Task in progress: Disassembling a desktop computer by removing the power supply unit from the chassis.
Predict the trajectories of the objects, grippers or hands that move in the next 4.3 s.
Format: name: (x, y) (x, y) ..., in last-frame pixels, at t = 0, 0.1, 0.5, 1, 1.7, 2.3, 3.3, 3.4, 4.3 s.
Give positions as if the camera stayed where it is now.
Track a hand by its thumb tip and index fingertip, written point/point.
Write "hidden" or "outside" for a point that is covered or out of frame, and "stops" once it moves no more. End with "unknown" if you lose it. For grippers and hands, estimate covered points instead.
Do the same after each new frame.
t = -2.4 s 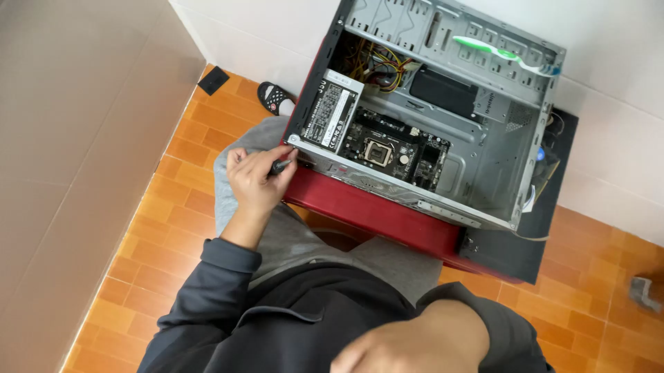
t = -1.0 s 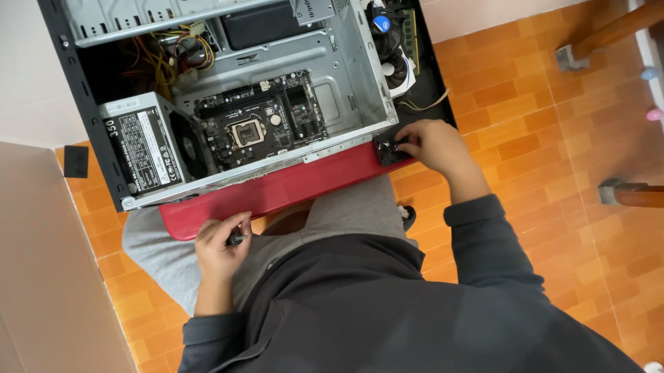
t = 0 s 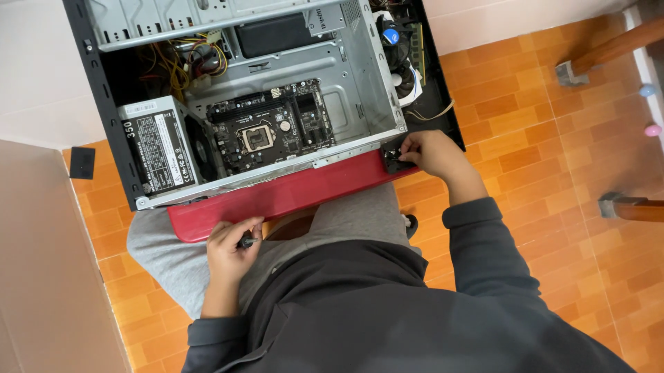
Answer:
black-handled screwdriver: (247, 239) (246, 240) (247, 240) (248, 243) (248, 230) (242, 233) (266, 253) (265, 250) (244, 236)
left hand: (259, 225)/(263, 219) (259, 225)/(263, 219) (260, 224)/(264, 219) (261, 228)/(265, 221) (257, 234)/(252, 221) (253, 238)/(249, 214) (276, 256)/(280, 236) (276, 253)/(282, 236) (255, 241)/(249, 214)
right hand: (402, 160)/(402, 157) (404, 156)/(403, 151) (404, 152)/(403, 144) (406, 160)/(406, 154) (432, 135)/(433, 131) (397, 98)/(400, 100) (344, 97)/(345, 78) (347, 98)/(349, 82) (291, 72)/(315, 86)

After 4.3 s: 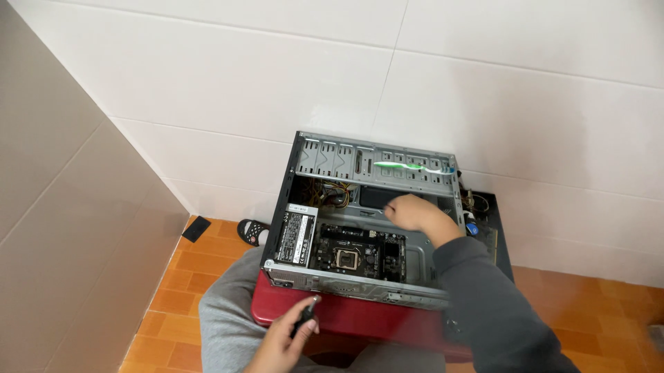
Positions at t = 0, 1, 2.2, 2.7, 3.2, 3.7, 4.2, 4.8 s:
black-handled screwdriver: (306, 315) (324, 216) (268, 217) (300, 226) (300, 225) (298, 233) (282, 269) (274, 291)
small metal screw: hidden hidden hidden (313, 198) (309, 205) (304, 211) (288, 230) (281, 255)
left hand: (312, 324)/(317, 298) (322, 220)/(331, 221) (276, 221)/(280, 210) (300, 229)/(304, 221) (300, 227)/(306, 220) (297, 230)/(304, 216) (284, 236)/(293, 227) (279, 259)/(289, 251)
right hand: (383, 208)/(396, 223) (327, 188)/(323, 191) (302, 232)/(305, 229) (315, 194)/(310, 195) (312, 198)/(306, 198) (302, 210)/(300, 208) (289, 233)/(287, 231) (284, 245)/(280, 250)

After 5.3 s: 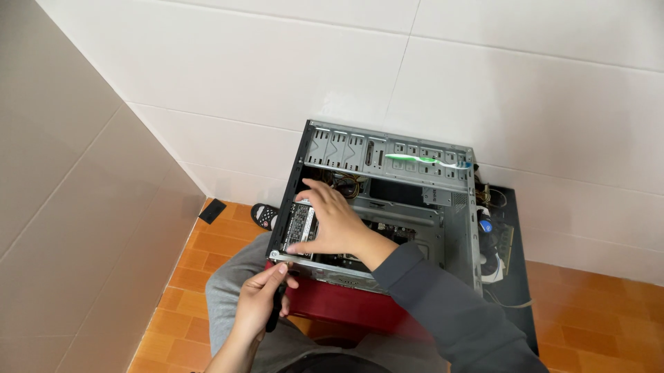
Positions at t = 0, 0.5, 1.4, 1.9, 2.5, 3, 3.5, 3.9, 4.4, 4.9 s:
black-handled screwdriver: (277, 300) (273, 310) (307, 292) (308, 291) (310, 295) (318, 294) (318, 295) (314, 295) (318, 291) (314, 289)
small metal screw: (287, 266) (283, 276) (312, 259) (311, 259) hidden hidden hidden hidden hidden hidden
left hand: (283, 267)/(294, 267) (278, 280)/(287, 277) (308, 261)/(314, 258) (306, 258)/(315, 259) (305, 255)/(316, 263) (313, 271)/(316, 268) (316, 278)/(326, 263) (308, 274)/(327, 267) (312, 278)/(330, 271) (319, 275)/(327, 284)
right hand: (290, 253)/(296, 201) (289, 269)/(298, 213) (286, 251)/(300, 202) stops

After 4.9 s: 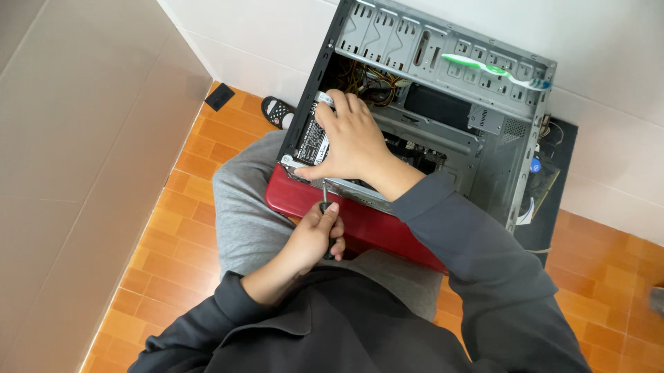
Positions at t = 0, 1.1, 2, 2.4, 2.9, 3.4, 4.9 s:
left hand: (334, 204)/(341, 213) (326, 208)/(331, 221) (328, 202)/(333, 221) (317, 203)/(344, 212) (326, 203)/(332, 221) (315, 203)/(335, 214) (314, 214)/(334, 225)
right hand: (300, 175)/(325, 129) (302, 177)/(325, 131) (301, 177)/(326, 132) (301, 177)/(327, 132) (302, 177)/(327, 132) (300, 179)/(325, 133) (296, 187)/(315, 128)

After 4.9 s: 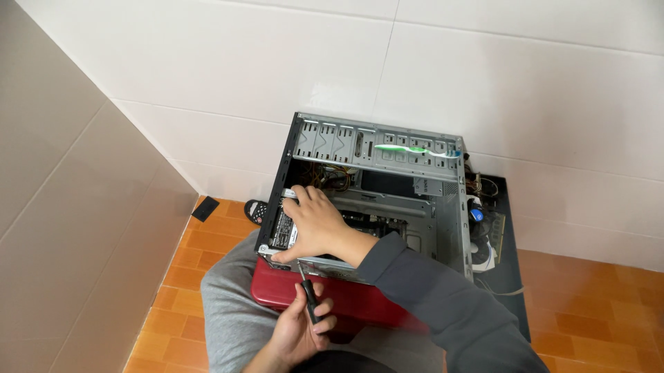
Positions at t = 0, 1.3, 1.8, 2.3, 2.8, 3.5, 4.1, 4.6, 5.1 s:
black-handled screwdriver: (308, 292) (311, 298) (305, 298) (300, 302) (296, 296) (299, 295) (301, 294) stops
left hand: (298, 286)/(318, 293) (306, 295)/(329, 290) (317, 310)/(321, 311) (292, 301)/(316, 296) (296, 294)/(308, 294) (295, 291)/(312, 290) (297, 290)/(313, 287) (298, 283)/(313, 282) (301, 280)/(302, 287)

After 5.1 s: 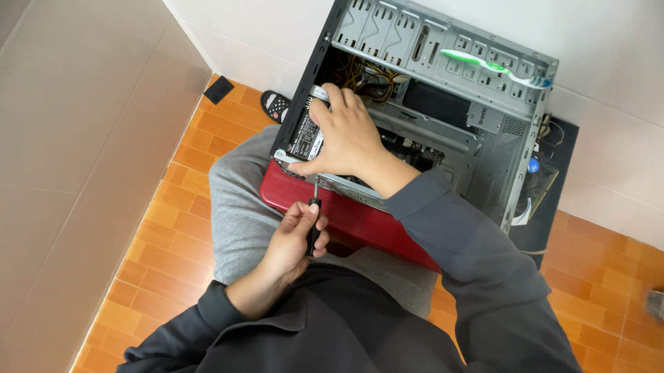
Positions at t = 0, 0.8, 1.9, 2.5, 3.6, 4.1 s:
left hand: (315, 206)/(314, 213) (315, 198)/(328, 214) (303, 203)/(322, 206) (319, 200)/(328, 215) (325, 208)/(322, 225) (304, 205)/(324, 213)

